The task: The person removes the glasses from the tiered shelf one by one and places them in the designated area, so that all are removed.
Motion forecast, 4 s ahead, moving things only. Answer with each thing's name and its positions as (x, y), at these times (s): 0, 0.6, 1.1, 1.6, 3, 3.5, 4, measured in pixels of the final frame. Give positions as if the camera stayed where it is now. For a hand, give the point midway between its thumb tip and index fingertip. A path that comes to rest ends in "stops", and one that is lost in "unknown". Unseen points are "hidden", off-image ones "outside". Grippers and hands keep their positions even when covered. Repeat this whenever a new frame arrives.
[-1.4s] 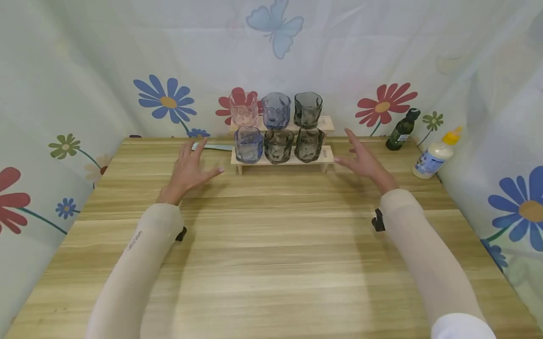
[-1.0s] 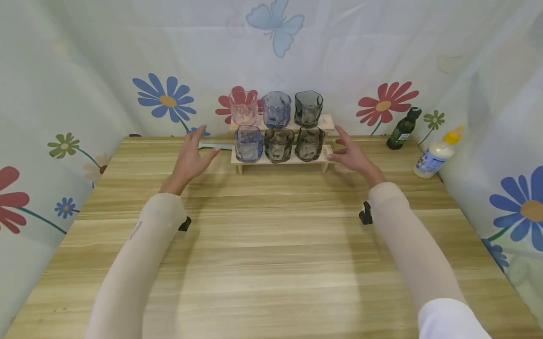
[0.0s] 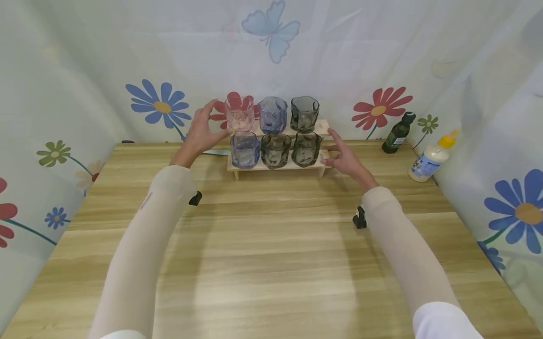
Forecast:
pink glass tumbler: (240, 114) (240, 114) (241, 114) (241, 113) (232, 110) (216, 114) (200, 120)
left hand: (221, 117) (238, 109) (246, 109) (247, 109) (238, 107) (221, 105) (205, 114)

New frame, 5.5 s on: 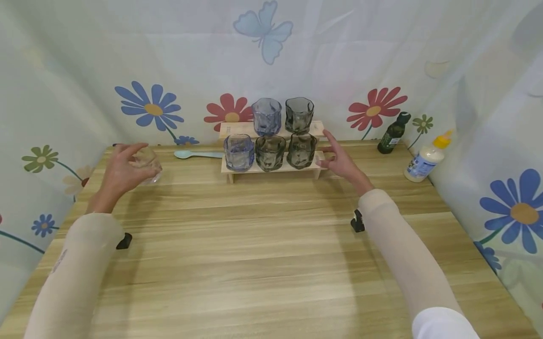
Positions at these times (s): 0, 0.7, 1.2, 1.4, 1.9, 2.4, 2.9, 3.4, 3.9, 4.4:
pink glass tumbler: (147, 167) (131, 180) (127, 182) (127, 182) (124, 182) stops
left hand: (151, 158) (138, 170) (130, 172) (129, 173) (126, 169) (147, 143) (198, 120) (236, 115) (258, 114) (272, 115)

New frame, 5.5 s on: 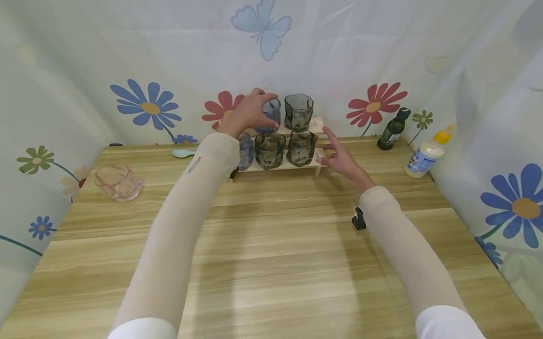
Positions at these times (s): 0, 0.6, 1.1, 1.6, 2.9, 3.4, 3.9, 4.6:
blue glass tumbler: (267, 115) (267, 116) (267, 115) (265, 113) (225, 116) (203, 134) (180, 152) (165, 168)
left hand: (273, 112) (274, 112) (274, 113) (272, 111) (232, 117) (210, 132) (186, 149) (171, 164)

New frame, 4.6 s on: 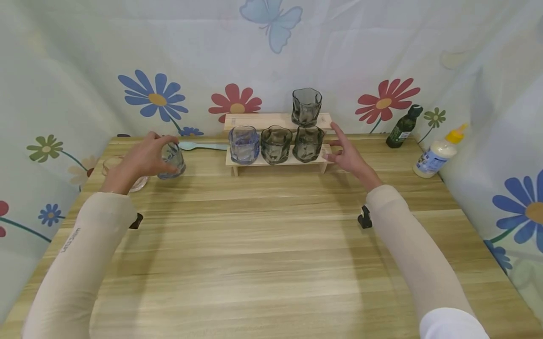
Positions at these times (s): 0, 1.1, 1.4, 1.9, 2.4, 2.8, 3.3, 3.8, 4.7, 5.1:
blue glass tumbler: (171, 160) (166, 171) (165, 172) (164, 172) (164, 172) stops
left hand: (177, 157) (171, 168) (170, 169) (168, 170) (172, 167) (182, 147) (206, 122) (249, 110) (296, 105) (306, 107)

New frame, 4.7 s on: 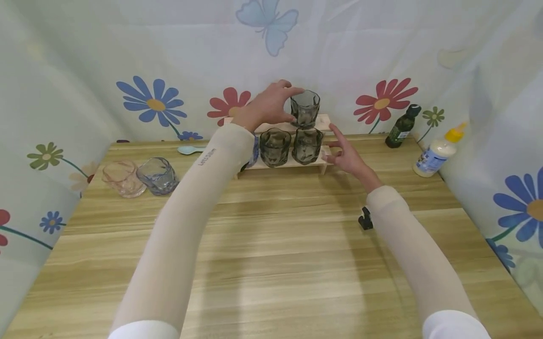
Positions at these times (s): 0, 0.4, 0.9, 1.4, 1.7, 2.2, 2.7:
left hand: (294, 107) (304, 109) (310, 109) (313, 109) (313, 108) (313, 112) (307, 103)

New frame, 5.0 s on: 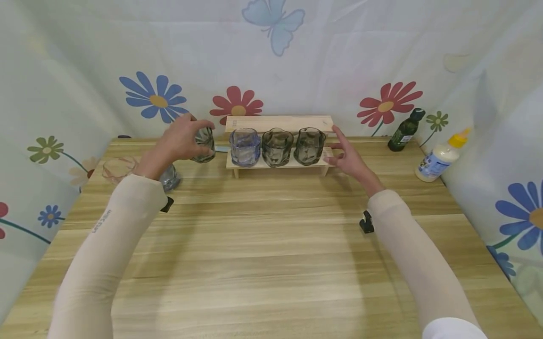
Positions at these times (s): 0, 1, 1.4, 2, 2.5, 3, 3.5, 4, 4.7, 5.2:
smoky gray glass tumbler: (202, 144) (201, 164) (200, 168) stops
left hand: (210, 141) (210, 163) (208, 165) (209, 161) (217, 147) (239, 146) (251, 147) (252, 149) (253, 152) (251, 155)

